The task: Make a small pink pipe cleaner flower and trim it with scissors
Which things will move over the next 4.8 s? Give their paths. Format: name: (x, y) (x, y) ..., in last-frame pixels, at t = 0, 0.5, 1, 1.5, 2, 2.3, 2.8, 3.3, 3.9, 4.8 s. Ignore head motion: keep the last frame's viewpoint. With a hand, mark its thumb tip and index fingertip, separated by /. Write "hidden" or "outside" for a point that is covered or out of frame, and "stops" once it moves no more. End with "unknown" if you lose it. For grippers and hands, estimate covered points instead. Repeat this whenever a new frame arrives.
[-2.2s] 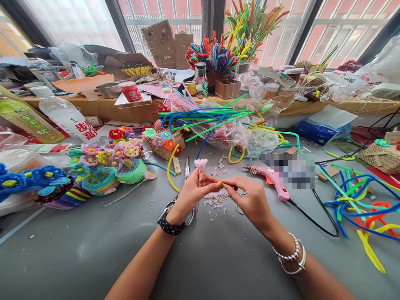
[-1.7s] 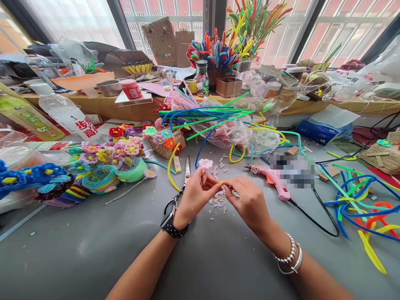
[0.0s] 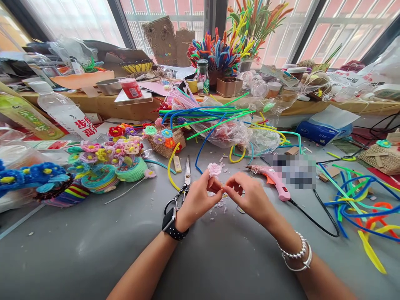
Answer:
small pink pipe cleaner flower: (214, 169) (210, 168) (224, 176) (228, 181) (228, 182) (228, 182) (229, 185) stops
tiny yellow flower center: (226, 183) (229, 184) (243, 173) (237, 180) (232, 184) stops
left hand: (225, 191)/(212, 189) (224, 185)/(211, 188) (220, 182)/(219, 186) (221, 183)/(221, 191) (223, 184)/(222, 192) (223, 184)/(223, 193) (225, 185)/(223, 196) stops
right hand: (226, 186)/(228, 190) (230, 181)/(233, 188) (246, 172)/(245, 174) (241, 177)/(242, 182) (237, 181)/(237, 184) (236, 181)/(236, 184) (236, 183)/(235, 186) stops

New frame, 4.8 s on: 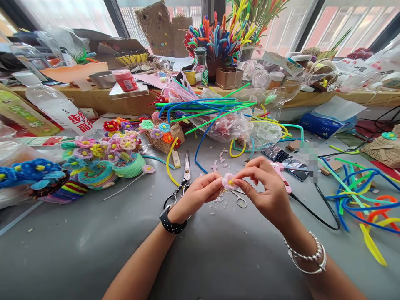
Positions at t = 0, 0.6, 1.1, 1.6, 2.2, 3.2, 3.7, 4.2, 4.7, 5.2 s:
small pink pipe cleaner flower: (227, 181) (227, 180) (228, 181) (227, 181) (227, 178) (220, 169) (320, 139) (303, 145) (242, 164) (203, 133)
tiny yellow flower center: (230, 182) (230, 182) (229, 182) (229, 183) (230, 178) (221, 166) (335, 137) (313, 142) (243, 162) hidden
left hand: (224, 180)/(221, 191) (223, 180)/(222, 191) (224, 182)/(225, 191) (223, 181)/(224, 192) (223, 180)/(226, 188) (216, 176)/(220, 174) (201, 163)/(203, 169) (206, 171)/(209, 165) (225, 191)/(227, 186) (208, 172)/(210, 176)
right hand: (236, 180)/(235, 180) (236, 180)/(236, 181) (237, 180)/(236, 181) (234, 181)/(235, 182) (239, 179)/(235, 174) (219, 189)/(221, 191) (277, 159)/(279, 165) (268, 157)/(263, 159) (226, 182)/(225, 187) (208, 197)/(203, 184)

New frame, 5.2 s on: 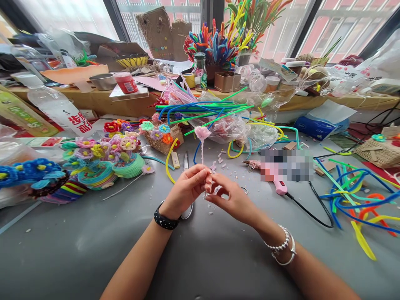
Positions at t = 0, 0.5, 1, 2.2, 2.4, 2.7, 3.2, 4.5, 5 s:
small pink pipe cleaner flower: (202, 134) (184, 126) (197, 134) (148, 124) (142, 125) (148, 124) (196, 139) (209, 153) (225, 161)
left hand: (207, 171)/(208, 175) (193, 162)/(195, 163) (192, 158)/(190, 166) (179, 157)/(160, 161) (175, 155)/(157, 160) (181, 157)/(162, 161) (201, 172)/(186, 171) (196, 182)/(195, 177) (210, 190)/(207, 185)
right hand: (207, 196)/(202, 183) (235, 178)/(236, 183) (256, 160)/(256, 165) (308, 142)/(306, 146) (334, 140)/(332, 144) (296, 147)/(297, 151) (229, 181)/(227, 177) (246, 191)/(245, 190) (249, 193)/(248, 192)

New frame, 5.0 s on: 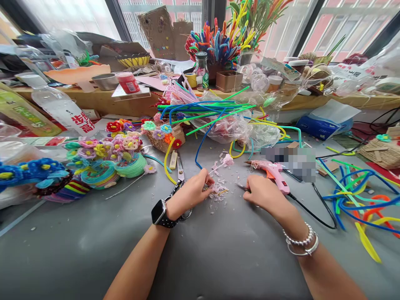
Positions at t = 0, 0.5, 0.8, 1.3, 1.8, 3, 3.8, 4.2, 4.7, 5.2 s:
small pink pipe cleaner flower: (227, 161) (226, 159) (205, 142) (182, 140) (181, 140) (175, 131) (158, 126) (184, 134) (212, 148) (226, 164)
small silver scissors: (243, 187) (262, 188) stops
cream-colored lighter: (173, 161) (173, 161) (173, 161) (173, 161) (174, 156) (170, 148) (173, 152) (224, 175) (245, 178) (242, 182)
left hand: (212, 190)/(209, 185) (213, 188)/(210, 183) (202, 172)/(194, 171) (182, 169)/(175, 162) (180, 166)/(172, 159) (174, 162)/(166, 154) (167, 163)/(159, 157) (206, 179)/(184, 174) (205, 171)/(209, 186) (211, 178)/(215, 198)
right hand: (251, 193)/(250, 192) (230, 199)/(225, 200) (229, 189)/(217, 185) (222, 196)/(209, 195) (225, 188)/(213, 186) (228, 189)/(219, 191) (218, 189)/(222, 201) (222, 183)/(215, 172) (231, 179)/(226, 180) (225, 184)/(212, 175)

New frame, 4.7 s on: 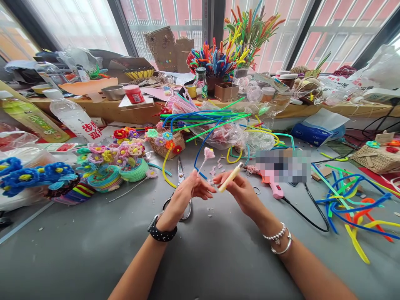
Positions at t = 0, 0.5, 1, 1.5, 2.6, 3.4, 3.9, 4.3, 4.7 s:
small pink pipe cleaner flower: (209, 153) (222, 168) (222, 169) (200, 154) (203, 170) (203, 160) (196, 156) stops
tiny yellow flower center: hidden hidden hidden hidden (205, 171) (204, 161) hidden hidden hidden
cream-colored lighter: (230, 178) (226, 180) (228, 181) (238, 171) (221, 166) (220, 164) (208, 173) stops
left hand: (202, 174)/(206, 189) (208, 182)/(211, 200) (209, 181)/(211, 178) (188, 151)/(193, 154) (197, 156)/(199, 159) (198, 158)/(198, 155) (191, 155)/(188, 151) stops
right hand: (225, 182)/(221, 183) (220, 187)/(209, 179) (226, 185)/(212, 174) (235, 177)/(221, 172) (211, 173)/(208, 172) (217, 165)/(213, 167) (212, 159)/(206, 181) (210, 160)/(208, 182) (209, 160)/(210, 182)

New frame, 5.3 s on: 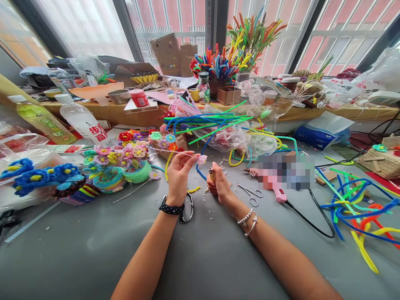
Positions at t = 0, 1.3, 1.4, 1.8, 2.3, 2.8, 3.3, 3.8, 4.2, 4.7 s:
cream-colored lighter: (212, 177) (212, 177) (212, 177) (211, 176) (211, 177) (211, 178) (211, 177) (211, 178) (215, 175) (222, 175)
right hand: (213, 163)/(214, 183) (213, 164)/(215, 184) (213, 164)/(215, 184) (213, 165)/(214, 184) (213, 165)/(215, 184) (212, 165)/(214, 184) (214, 165)/(215, 184) (214, 165)/(215, 184) (219, 163)/(217, 183) (226, 165)/(221, 183)

